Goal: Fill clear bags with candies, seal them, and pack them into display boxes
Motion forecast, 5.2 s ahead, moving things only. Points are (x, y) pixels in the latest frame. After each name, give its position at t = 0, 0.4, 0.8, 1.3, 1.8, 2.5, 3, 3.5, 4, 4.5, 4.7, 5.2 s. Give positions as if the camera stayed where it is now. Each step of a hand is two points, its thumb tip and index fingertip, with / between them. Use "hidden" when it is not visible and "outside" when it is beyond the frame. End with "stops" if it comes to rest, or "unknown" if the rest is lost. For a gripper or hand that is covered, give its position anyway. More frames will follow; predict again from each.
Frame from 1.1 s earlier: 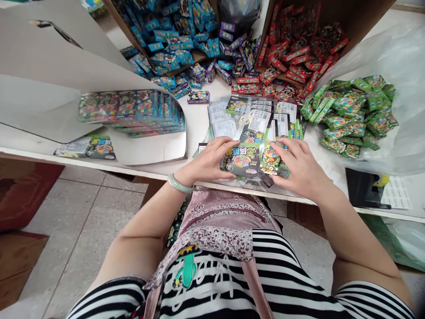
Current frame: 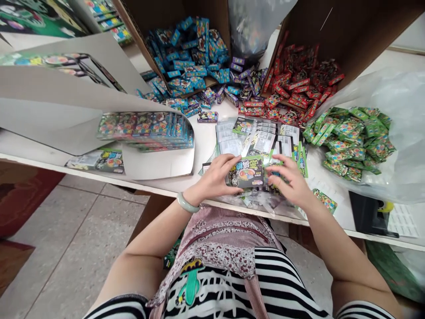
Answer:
clear bag with printed card: (248, 173) (246, 167) (246, 164) (247, 172) (239, 167) (230, 159) (240, 164) (241, 166) (249, 179) (248, 175) (252, 179) (240, 163)
red candy pack: hidden hidden hidden hidden (292, 119) (297, 114) (277, 168) (277, 172) (277, 181) (276, 176) (276, 180) hidden
left hand: (242, 189)/(243, 156) (242, 183)/(241, 151) (244, 182)/(243, 151) (244, 189)/(243, 155) (239, 185)/(235, 150) (230, 174)/(225, 143) (239, 183)/(236, 151) (240, 187)/(237, 151) (242, 196)/(250, 161) (244, 194)/(248, 158) (246, 197)/(252, 162) (242, 186)/(236, 147)
right hand: (269, 177)/(264, 170) (265, 164)/(262, 160) (262, 167)/(261, 162) (260, 170)/(259, 158) (296, 122)/(293, 120) (304, 115)/(308, 107) (283, 179)/(274, 153) (282, 181)/(272, 160) (280, 190)/(265, 168) (277, 191)/(266, 165) (270, 196)/(263, 166) (267, 125)/(264, 122)

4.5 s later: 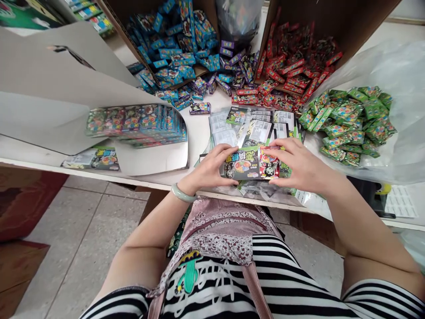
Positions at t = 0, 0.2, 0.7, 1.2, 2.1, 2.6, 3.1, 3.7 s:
clear bag with printed card: (242, 165) (246, 168) (233, 153) (222, 154) (220, 154) (226, 161) (238, 162) (245, 169)
purple candy pack: hidden hidden hidden (235, 59) (261, 121) (275, 139) (270, 149) (268, 168)
left hand: (239, 184)/(241, 148) (241, 187)/(245, 151) (235, 176)/(227, 137) (221, 183)/(214, 136) (221, 175)/(215, 140) (228, 179)/(221, 147) (237, 182)/(233, 147) (240, 189)/(239, 153)
right hand: (270, 180)/(259, 153) (264, 185)/(255, 155) (258, 112)/(255, 109) (232, 65)/(233, 44) (256, 104)/(261, 103) (281, 138)/(286, 135) (274, 162)/(267, 138) (268, 183)/(256, 158)

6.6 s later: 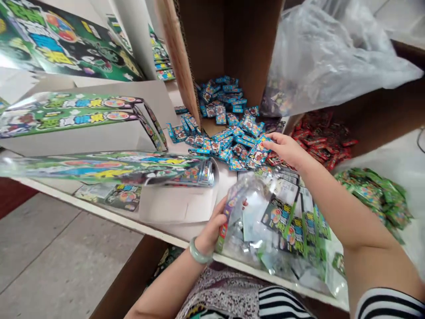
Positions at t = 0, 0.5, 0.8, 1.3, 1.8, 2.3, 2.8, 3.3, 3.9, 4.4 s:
clear bag with printed card: (230, 215) (241, 234) (255, 253) (259, 233) (265, 243) (275, 259) (274, 259) (278, 253) (282, 278) (279, 296)
blue candy pack: (260, 151) (319, 200) (303, 222) (298, 220) (323, 233) (308, 269) (302, 267) hidden hidden hidden
left hand: (223, 215)/(237, 195) (239, 242)/(244, 204) (254, 281)/(254, 220) (260, 264)/(257, 214) (263, 268)/(266, 224) (266, 288)/(274, 238) (266, 285)/(273, 237) (276, 277)/(267, 232) (278, 275)/(271, 229) (280, 261)/(275, 245)
right hand: (260, 144)/(261, 142) (309, 205)/(310, 192) (302, 207)/(301, 196) (299, 233)/(292, 207) (316, 250)/(315, 218) (315, 287)/(298, 261) (303, 280)/(289, 251) (298, 278)/(300, 248) (297, 261)/(300, 242) (298, 265)/(298, 249)

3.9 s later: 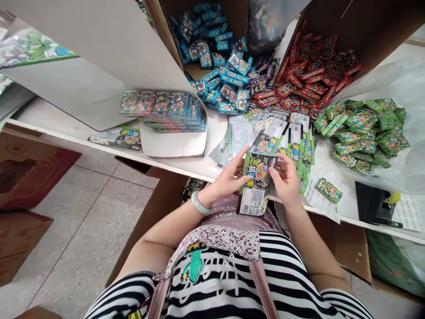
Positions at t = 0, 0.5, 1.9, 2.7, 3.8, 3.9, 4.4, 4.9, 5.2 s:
clear bag with printed card: (257, 182) (250, 187) (251, 192) (255, 187) (253, 190) (252, 189) (249, 189) (134, 105) (157, 103)
left hand: (253, 178)/(249, 147) (250, 161)/(249, 154) (250, 172)/(251, 167) (248, 162)/(249, 158) (253, 164)/(254, 165) (254, 163)/(254, 165) (257, 176)/(253, 161) (135, 123)/(143, 107) (160, 117)/(164, 102)
right hand: (270, 168)/(276, 158) (268, 167)/(270, 158) (263, 176)/(263, 175) (347, 183)/(343, 179) (258, 161)/(262, 165) (258, 161)/(262, 164) (253, 165)/(257, 161) (262, 156)/(261, 155) (243, 169)/(245, 168)

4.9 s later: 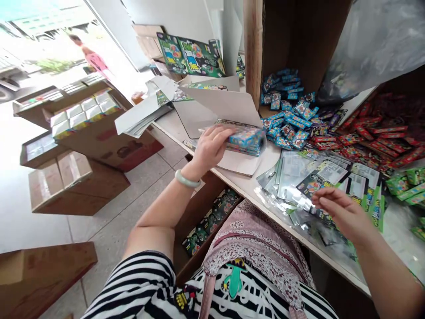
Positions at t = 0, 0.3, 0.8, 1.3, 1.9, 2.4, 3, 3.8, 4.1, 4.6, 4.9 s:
clear bag with printed card: (321, 179) (321, 179) (321, 179) (324, 181) (326, 182) (297, 178) (295, 203) (298, 229) (297, 229) stops
left hand: (228, 142)/(235, 133) (235, 139)/(240, 129) (273, 164)/(276, 148) (312, 195)/(311, 170) (310, 178)/(318, 167) (292, 171)/(293, 165) (295, 191)/(292, 161) (296, 194)/(294, 191) (299, 201)/(295, 199) (303, 199)/(294, 203) (298, 205)/(298, 202)
right hand: (318, 196)/(316, 194) (296, 201)/(294, 201) (330, 174)/(334, 166) (334, 166)/(337, 165) (338, 175)/(330, 176) (302, 187)/(304, 183) (300, 214)/(301, 199) (321, 208)/(324, 207) (316, 214)/(318, 213) (315, 208)/(315, 211) (314, 214)/(312, 214)

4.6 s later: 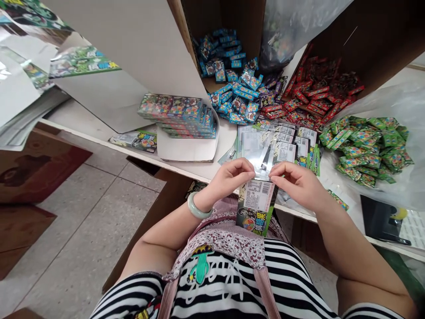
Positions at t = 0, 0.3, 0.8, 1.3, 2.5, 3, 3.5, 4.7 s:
clear bag with printed card: (256, 204) (255, 202) (263, 198) (263, 198) (263, 201) (258, 195) (252, 162) (253, 149)
green candy pack: hidden hidden hidden hidden hidden hidden (353, 161) (293, 164)
left hand: (257, 172)/(251, 178) (255, 179)/(255, 176) (256, 172)/(257, 173) (256, 171)/(256, 169) (270, 178)/(263, 176) (253, 164)/(252, 162) (239, 143)/(233, 140) (247, 166)/(252, 138)
right hand: (269, 177)/(270, 180) (270, 182)/(269, 183) (292, 179)/(288, 171) (343, 192)/(339, 189) (267, 170)/(271, 173) (296, 162)/(295, 158) (360, 159)/(366, 159) (293, 177)/(285, 153)

